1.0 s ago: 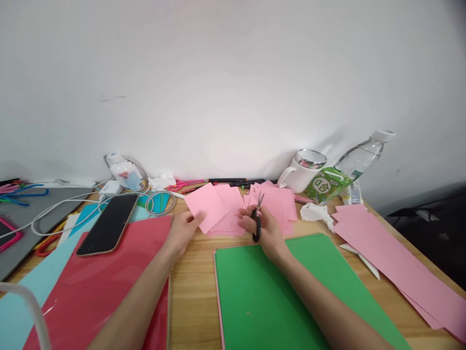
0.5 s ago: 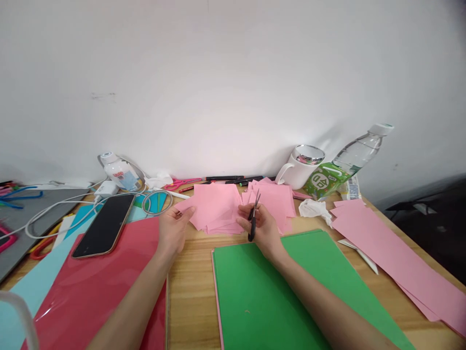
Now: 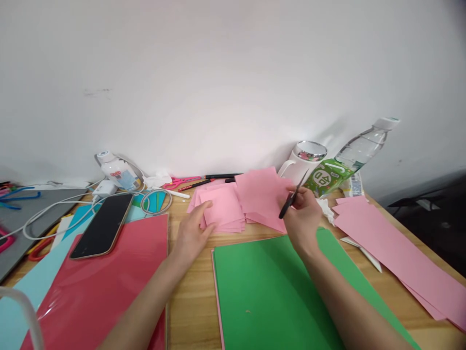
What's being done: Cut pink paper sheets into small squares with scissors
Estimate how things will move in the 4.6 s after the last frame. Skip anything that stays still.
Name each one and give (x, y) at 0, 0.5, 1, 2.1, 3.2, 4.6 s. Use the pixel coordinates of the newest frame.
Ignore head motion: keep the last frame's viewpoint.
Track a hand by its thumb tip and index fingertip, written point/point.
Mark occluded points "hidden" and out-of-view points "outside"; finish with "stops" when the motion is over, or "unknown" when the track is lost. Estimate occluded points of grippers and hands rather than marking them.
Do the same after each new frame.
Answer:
black-handled scissors: (292, 197) (257, 211) (250, 215) (258, 228) (288, 211) (282, 205)
small pink paper square: (261, 193) (277, 196) stops
creased pink paper rectangle: (222, 206) (222, 206) (222, 209) (210, 223) (234, 210) (231, 204)
left hand: (216, 223)/(213, 202) (213, 227)/(214, 201) (214, 228)/(213, 202) (197, 206)/(195, 191) (218, 226)/(213, 209) (205, 216)/(207, 219)
right hand: (277, 197)/(285, 189) (246, 215)/(249, 206) (240, 222)/(242, 214) (241, 234)/(245, 223) (270, 201)/(282, 201) (264, 201)/(273, 200)

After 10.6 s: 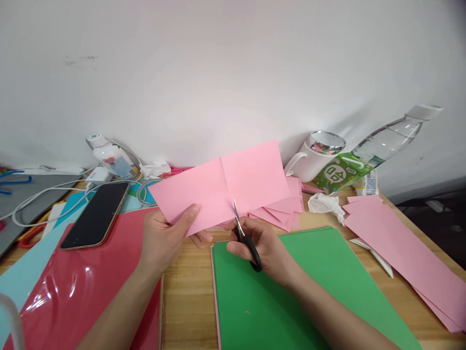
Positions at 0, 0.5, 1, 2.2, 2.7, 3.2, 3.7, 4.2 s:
creased pink paper rectangle: (226, 189) (228, 190) (228, 191) (229, 193) (230, 196) stops
left hand: (202, 208)/(205, 224) (202, 210)/(206, 224) (205, 211)/(206, 227) (206, 212)/(207, 229) (210, 215)/(211, 227) stops
right hand: (226, 247)/(228, 235) (225, 249)/(232, 236) (226, 245)/(233, 236) (226, 243)/(236, 236) (227, 245)/(234, 231) (226, 241)/(237, 233) stops

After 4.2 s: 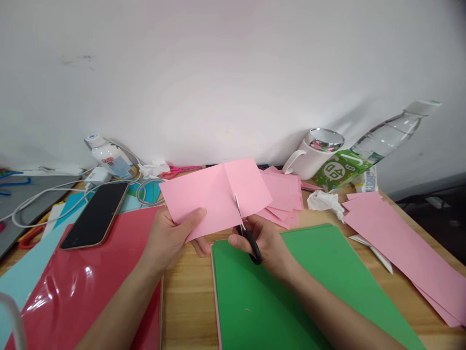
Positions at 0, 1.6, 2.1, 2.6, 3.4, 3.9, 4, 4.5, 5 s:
black-handled scissors: (243, 229) (244, 229) (259, 224) (253, 231) (282, 200) (296, 192) (297, 192) (294, 193) (239, 236)
creased pink paper rectangle: (226, 195) (215, 198) (217, 198) (209, 249) (221, 201) (226, 202) (225, 201) (220, 189) (217, 174)
left hand: (210, 212)/(208, 226) (211, 213)/(206, 234) (211, 221)/(218, 216) (173, 185)/(180, 209) (194, 208)/(197, 201) (198, 214)/(201, 209) (196, 213)/(198, 206) (195, 209)/(195, 210) (191, 202)/(191, 208)
right hand: (226, 241)/(237, 233) (227, 238)/(240, 236) (235, 233)/(241, 219) (241, 249)/(241, 242) (258, 206)/(260, 194) (274, 193)/(284, 181) (272, 193)/(279, 181) (273, 192)/(280, 184) (223, 258)/(227, 238)

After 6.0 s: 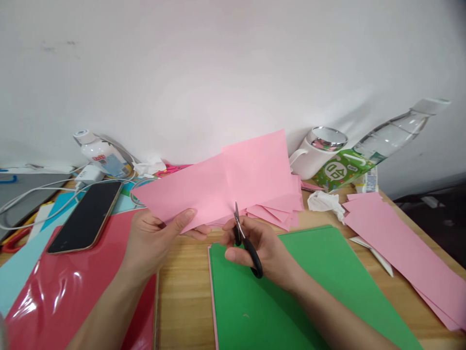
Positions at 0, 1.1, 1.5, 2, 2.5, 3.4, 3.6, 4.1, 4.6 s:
creased pink paper rectangle: (226, 184) (226, 184) (225, 184) (228, 186) (228, 186) (216, 196) stops
left hand: (197, 213)/(200, 224) (195, 214)/(199, 225) (195, 213)/(198, 224) (197, 217)/(202, 226) (198, 216)/(201, 226) (201, 219)/(203, 228) stops

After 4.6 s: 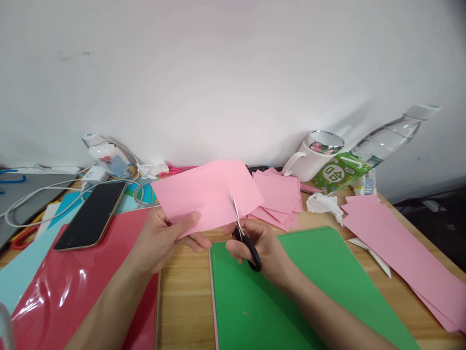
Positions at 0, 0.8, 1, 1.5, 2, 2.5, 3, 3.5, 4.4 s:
black-handled scissors: (241, 232) (240, 233) (239, 241) (259, 208) (282, 202) (294, 200) (293, 200) (277, 200) (295, 201)
creased pink paper rectangle: (215, 194) (204, 197) (192, 190) (209, 213) (223, 199) (225, 195) (218, 193) (203, 211) (225, 205)
left hand: (204, 217)/(204, 228) (204, 216)/(205, 229) (195, 210)/(196, 227) (203, 233)/(206, 250) (196, 216)/(198, 224) (194, 211)/(198, 216) (194, 208)/(193, 203) (194, 225)/(193, 235) (202, 220)/(201, 213)
right hand: (225, 248)/(227, 237) (223, 248)/(226, 236) (224, 262)/(224, 240) (250, 207)/(247, 202) (261, 202)/(266, 192) (268, 199)/(279, 186) (274, 195)/(284, 185) (264, 197)/(264, 193) (271, 200)/(282, 196)

